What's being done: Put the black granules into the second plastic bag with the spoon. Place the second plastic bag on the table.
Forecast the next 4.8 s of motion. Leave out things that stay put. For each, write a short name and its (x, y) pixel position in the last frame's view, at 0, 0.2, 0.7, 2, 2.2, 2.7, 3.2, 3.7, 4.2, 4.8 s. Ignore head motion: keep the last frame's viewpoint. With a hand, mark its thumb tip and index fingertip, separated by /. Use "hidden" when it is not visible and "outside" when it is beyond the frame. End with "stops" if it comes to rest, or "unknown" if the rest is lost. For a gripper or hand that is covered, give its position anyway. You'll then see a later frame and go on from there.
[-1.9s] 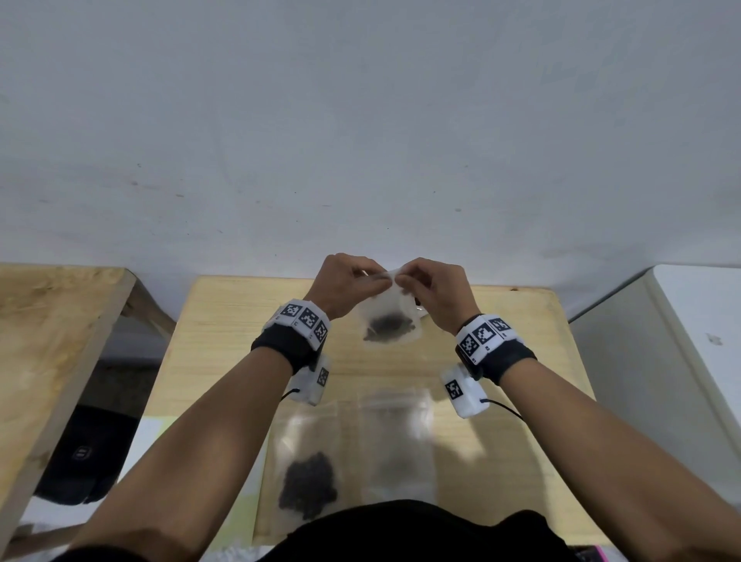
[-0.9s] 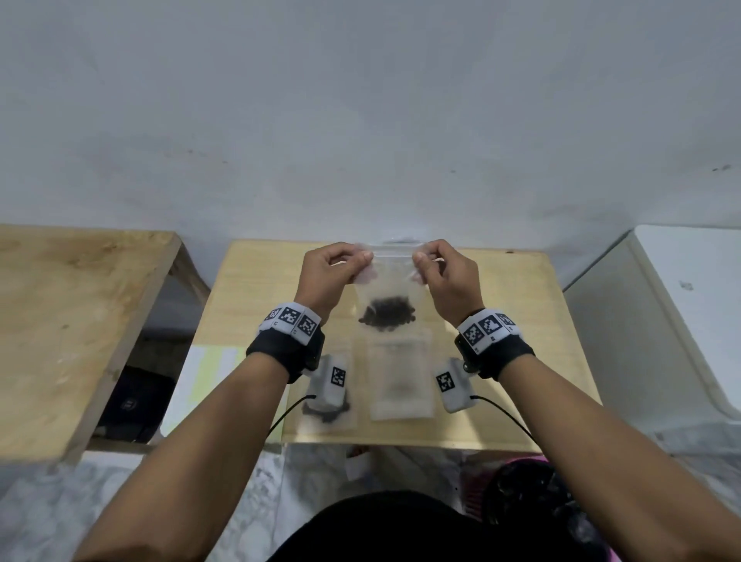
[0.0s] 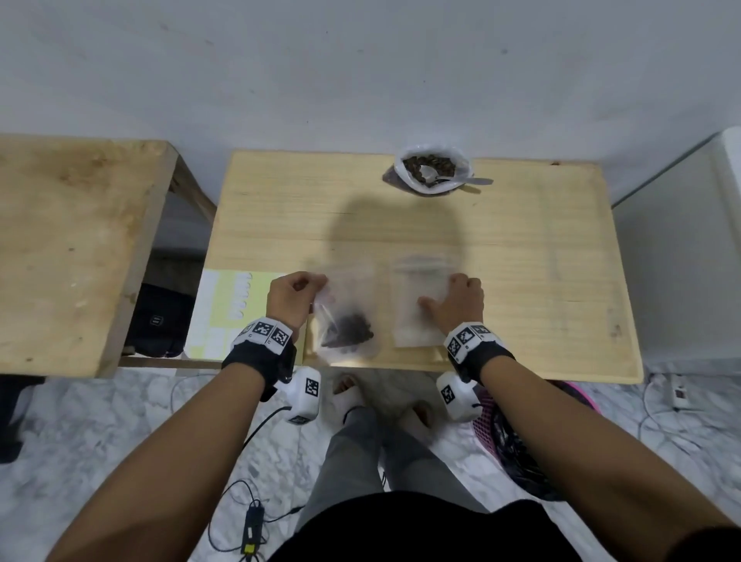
clear plastic zip bag: (420, 301) (420, 301) (426, 297) (495, 189) (504, 206) (501, 171) (485, 161) (447, 159) (426, 150) (410, 163)
left hand: (324, 279)/(327, 283) (330, 273)/(326, 286) (327, 262)/(316, 266) (494, 186)/(483, 195) (486, 179)/(473, 194) (475, 142)/(487, 122) (448, 145)/(456, 152) (427, 124)/(430, 131) (445, 166)/(424, 119) (421, 183)/(405, 155)
right hand: (422, 297)/(453, 280) (423, 297)/(450, 285) (457, 272)/(456, 275) (510, 181)/(505, 179) (508, 178)/(503, 182) (499, 140)/(492, 146) (515, 122)/(490, 126) (470, 128)/(457, 133) (451, 133)/(445, 146) (472, 177)/(475, 175)

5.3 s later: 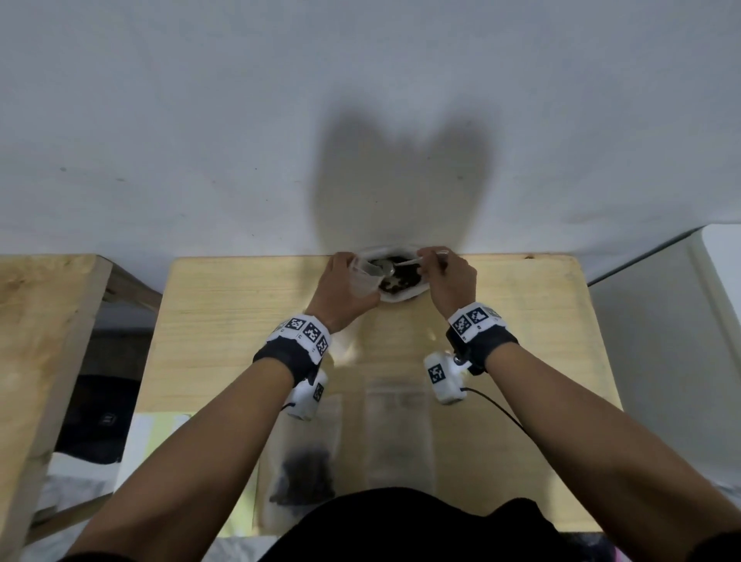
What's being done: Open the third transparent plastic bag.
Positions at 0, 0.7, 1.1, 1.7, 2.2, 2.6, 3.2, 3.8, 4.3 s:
clear plastic zip bag: (365, 278) (365, 282) (363, 281) (368, 293) (366, 292) (363, 288) (363, 283) (370, 303) (365, 294)
metal spoon: (411, 262) (422, 279) (423, 283) (424, 282) (440, 276) (425, 278) (417, 280) (421, 299) (445, 275)
left hand: (380, 294)/(360, 265) (380, 293)/(365, 267) (378, 294)/(360, 264) (383, 310)/(361, 275) (378, 309)/(354, 276) (379, 304)/(359, 273) (379, 302)/(357, 268) (380, 316)/(356, 285) (377, 310)/(353, 279)
right hand: (429, 252)/(420, 257) (443, 274)/(431, 274) (447, 279)/(438, 280) (454, 268)/(440, 272) (466, 268)/(456, 268) (449, 269)/(437, 275) (441, 278)/(432, 276) (450, 289)/(442, 290) (471, 273)/(463, 271)

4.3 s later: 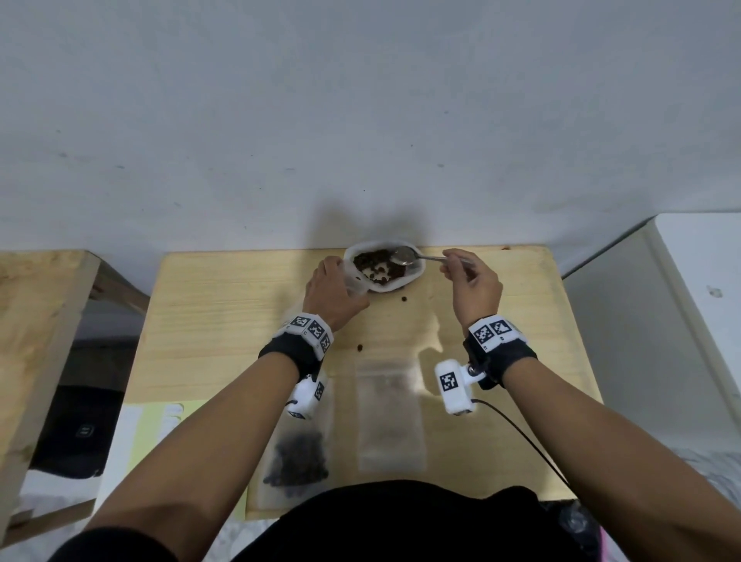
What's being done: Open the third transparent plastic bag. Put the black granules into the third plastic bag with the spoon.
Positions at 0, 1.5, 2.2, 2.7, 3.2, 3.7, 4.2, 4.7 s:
clear plastic zip bag: (354, 282) (357, 287) (339, 267) (351, 272) (360, 302) (363, 285) (368, 306) (379, 334)
metal spoon: (430, 257) (403, 273) (404, 265) (392, 285) stops
left hand: (367, 296)/(343, 267) (369, 295)/(345, 265) (360, 273)/(327, 236) (374, 281)/(344, 240) (365, 283)/(352, 268) (346, 255)/(338, 254) (370, 266)/(368, 265) (372, 276)/(368, 281)
right hand: (453, 257)/(446, 256) (430, 266)/(419, 268) (426, 267)/(420, 263) (402, 246)/(401, 254) (375, 265)/(374, 261) (390, 244)/(391, 247) (375, 260)/(376, 260) (404, 267)/(405, 274)

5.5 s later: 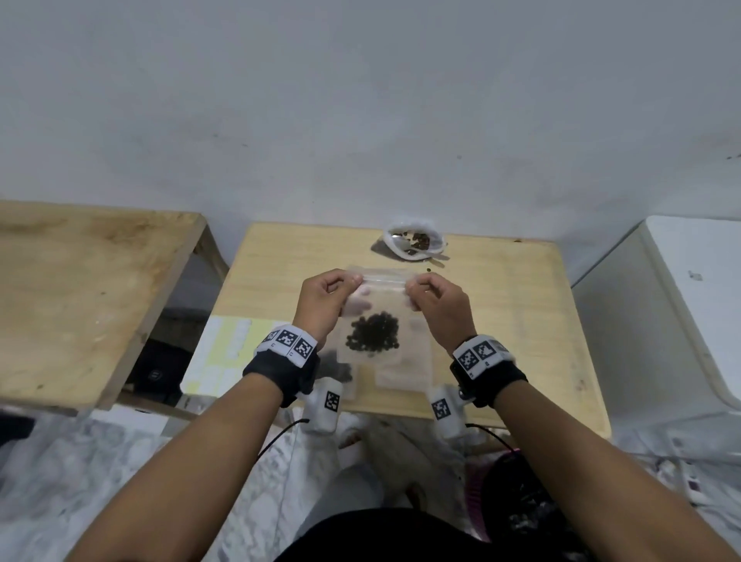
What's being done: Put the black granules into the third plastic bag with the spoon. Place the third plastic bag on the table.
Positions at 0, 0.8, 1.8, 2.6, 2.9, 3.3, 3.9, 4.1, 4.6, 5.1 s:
clear plastic zip bag: (376, 316) (332, 354) (334, 354) (335, 366) stops
clear plastic zip bag: (405, 362) (405, 362) (412, 348) (411, 303) (426, 284) (432, 248) (441, 237) (436, 239) (413, 231) (413, 227)
left hand: (359, 276)/(363, 282) (318, 317)/(321, 322) (319, 315)/(321, 317) (374, 269)/(374, 262) (414, 264)/(412, 268) (449, 266)/(441, 268) (429, 230)/(423, 239) (427, 231)/(432, 218) (401, 201)/(412, 201) (406, 194)/(408, 201)
right hand: (412, 283)/(410, 290) (409, 353)/(430, 343) (412, 352)/(441, 340) (440, 296)/(429, 295) (454, 266)/(449, 269) (454, 242)/(455, 248) (461, 229)/(460, 239) (450, 223)/(451, 234) (436, 215)/(429, 218) (431, 197)/(423, 201)

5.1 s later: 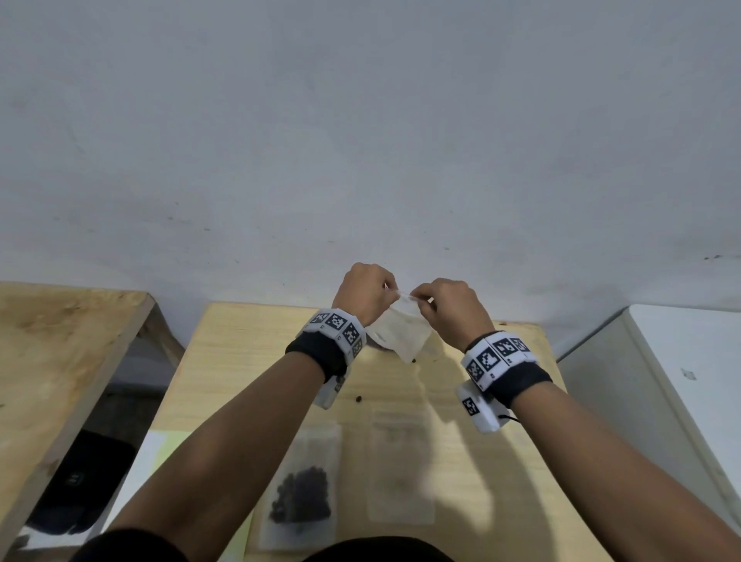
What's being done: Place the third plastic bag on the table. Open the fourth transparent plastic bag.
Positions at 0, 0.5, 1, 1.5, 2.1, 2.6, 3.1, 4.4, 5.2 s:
clear plastic zip bag: (401, 328) (399, 333) (386, 313) (392, 303) (371, 322) (369, 326) (368, 331) (370, 330) (374, 328)
metal spoon: (406, 343) (406, 343) (406, 343) (406, 343) (406, 343) (411, 315) (429, 302) (412, 318) (410, 297)
left hand: (393, 293)/(395, 300) (387, 299)/(385, 308) (401, 286)/(391, 267) (409, 323)/(388, 275) (384, 343)/(366, 303) (382, 348)/(377, 318) (383, 351)/(360, 313) (387, 348)/(366, 313) (390, 345)/(360, 305)
right hand: (421, 298)/(411, 300) (421, 300)/(408, 304) (413, 288)/(406, 294) (410, 279)/(403, 283) (418, 318)/(417, 321) (413, 321)/(414, 319) (442, 302)/(438, 302) (429, 320)/(425, 321) (426, 289)/(421, 291)

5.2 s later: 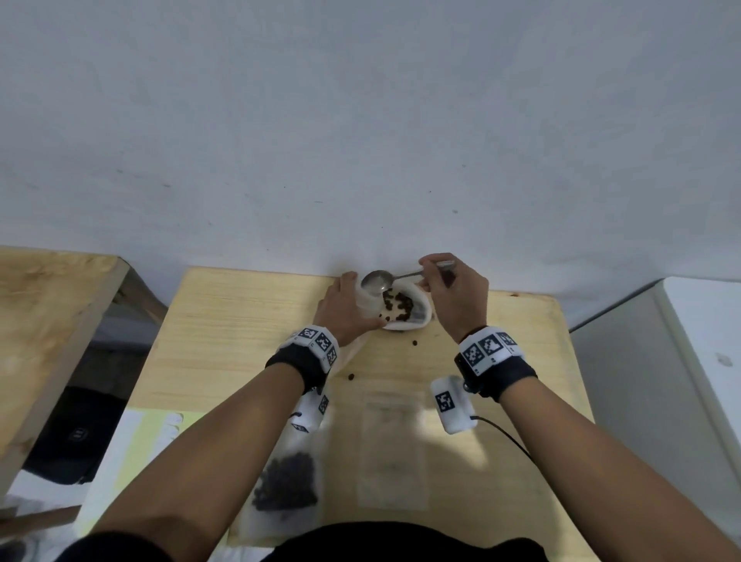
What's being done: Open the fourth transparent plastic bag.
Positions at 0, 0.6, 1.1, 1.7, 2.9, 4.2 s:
clear plastic zip bag: (368, 301) (364, 303) (367, 310) (359, 304) (362, 317) (365, 305)
metal spoon: (408, 275) (427, 293) (406, 290) (420, 291) (413, 299) (416, 282)
left hand: (386, 321)/(353, 275) (382, 326)/(356, 283) (386, 328)/(366, 288) (376, 326)/(351, 282) (385, 332)/(360, 296) (383, 320)/(353, 274)
right hand: (429, 261)/(422, 263) (446, 292)/(439, 292) (423, 289)/(412, 297) (439, 296)/(433, 294) (431, 297)/(423, 301) (440, 273)/(431, 279)

